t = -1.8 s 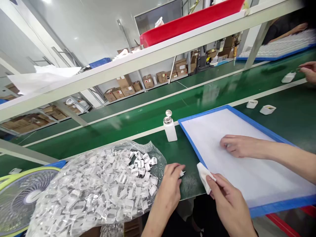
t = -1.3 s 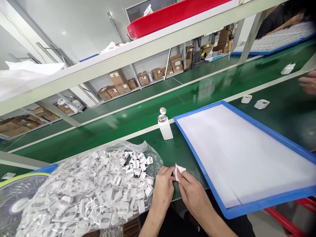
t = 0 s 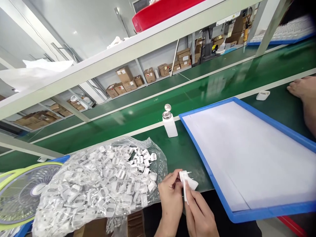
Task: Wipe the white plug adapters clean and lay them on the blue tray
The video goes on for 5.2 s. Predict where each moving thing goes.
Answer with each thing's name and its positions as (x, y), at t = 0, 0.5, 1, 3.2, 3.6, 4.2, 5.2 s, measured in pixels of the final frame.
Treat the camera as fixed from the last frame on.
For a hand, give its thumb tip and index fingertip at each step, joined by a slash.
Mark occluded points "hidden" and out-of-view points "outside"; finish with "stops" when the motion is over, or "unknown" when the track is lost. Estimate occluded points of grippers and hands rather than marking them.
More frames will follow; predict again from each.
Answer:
white wiping cloth: (189, 184) (200, 180) hidden hidden hidden (226, 168) (279, 174)
white plug adapter: (184, 175) (193, 185) (198, 186) (229, 161) (221, 161) (216, 165) (240, 120)
left hand: (179, 181)/(186, 172) (199, 184)/(202, 190) (199, 188)/(204, 185) (214, 170)/(223, 162) (223, 165)/(219, 160) (218, 166)/(223, 168) (239, 147)/(248, 142)
right hand: (186, 201)/(186, 184) (201, 189)/(191, 181) unknown

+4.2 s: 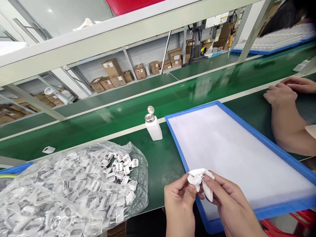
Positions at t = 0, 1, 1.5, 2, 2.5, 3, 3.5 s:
white wiping cloth: (205, 181) (253, 183) (229, 181) (206, 180) (184, 178) (165, 184) (167, 181)
white plug adapter: (195, 181) (220, 133) (220, 133) hidden hidden hidden hidden
left hand: (197, 180)/(203, 181) (219, 154)/(228, 149) (134, 169)/(137, 163) (161, 180)/(165, 179) (159, 180)/(164, 172) (154, 180)/(164, 175) (156, 181)/(167, 173)
right hand: (202, 176)/(199, 186) (264, 192)/(263, 188) unknown

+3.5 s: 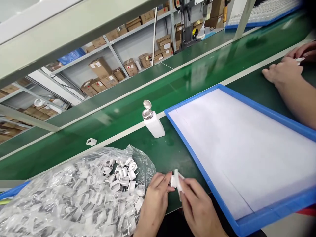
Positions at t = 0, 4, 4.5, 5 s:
white wiping cloth: (178, 182) (234, 178) (220, 180) (206, 182)
white plug adapter: (173, 180) (206, 178) (203, 178) (206, 167)
left hand: (166, 183)/(177, 173) (209, 180)/(213, 182) (223, 185)/(211, 176) (213, 177)/(216, 191)
right hand: (185, 193)/(177, 176) (238, 183)/(219, 182) unknown

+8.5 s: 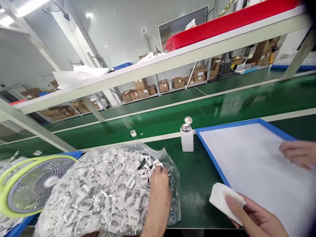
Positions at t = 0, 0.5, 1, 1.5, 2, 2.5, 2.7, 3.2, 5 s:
white wiping cloth: hidden (206, 197) (206, 201) (206, 209) (216, 212) (215, 212) (213, 225) (213, 217) hidden
white plug adapter: (159, 166) (198, 198) (197, 199) (196, 200) (198, 199) (197, 209) (188, 196) (193, 198) (200, 207)
left hand: (164, 182)/(172, 172) (195, 202)/(204, 194) (190, 199)/(204, 198) (189, 202)/(204, 202) (196, 204)/(205, 196) (214, 231)/(206, 206) (203, 211)/(194, 194) (199, 206)/(193, 189) (206, 214)/(205, 203)

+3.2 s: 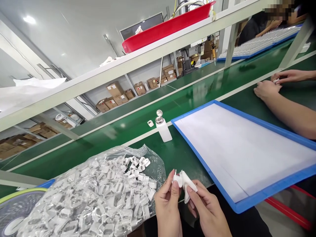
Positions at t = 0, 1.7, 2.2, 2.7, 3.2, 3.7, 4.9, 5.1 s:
white wiping cloth: (188, 185) hidden hidden (233, 171) (259, 149) (198, 133) (156, 121) (156, 123)
white plug adapter: (178, 180) (182, 184) (184, 198) (199, 161) (209, 126) stops
left hand: (176, 181)/(173, 171) (179, 183)/(179, 177) (190, 200)/(185, 176) (205, 160)/(204, 153) (226, 134)/(216, 117) (167, 143)/(169, 138) (162, 149)/(163, 126) (167, 170)/(172, 153)

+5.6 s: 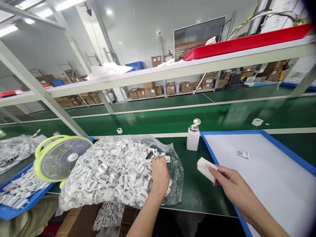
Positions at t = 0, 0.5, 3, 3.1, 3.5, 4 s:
white wiping cloth: (207, 169) (226, 191) hidden (216, 198) (221, 204) (240, 208)
white plug adapter: hidden (202, 193) (199, 184) (202, 186) (213, 191) (214, 195)
left hand: (158, 165)/(165, 163) (195, 191)/(209, 192) (196, 187)/(197, 180) (202, 189)/(201, 184) (219, 197)/(213, 192) (222, 200)/(214, 192)
right hand: (209, 167)/(207, 176) (230, 189)/(220, 189) unknown

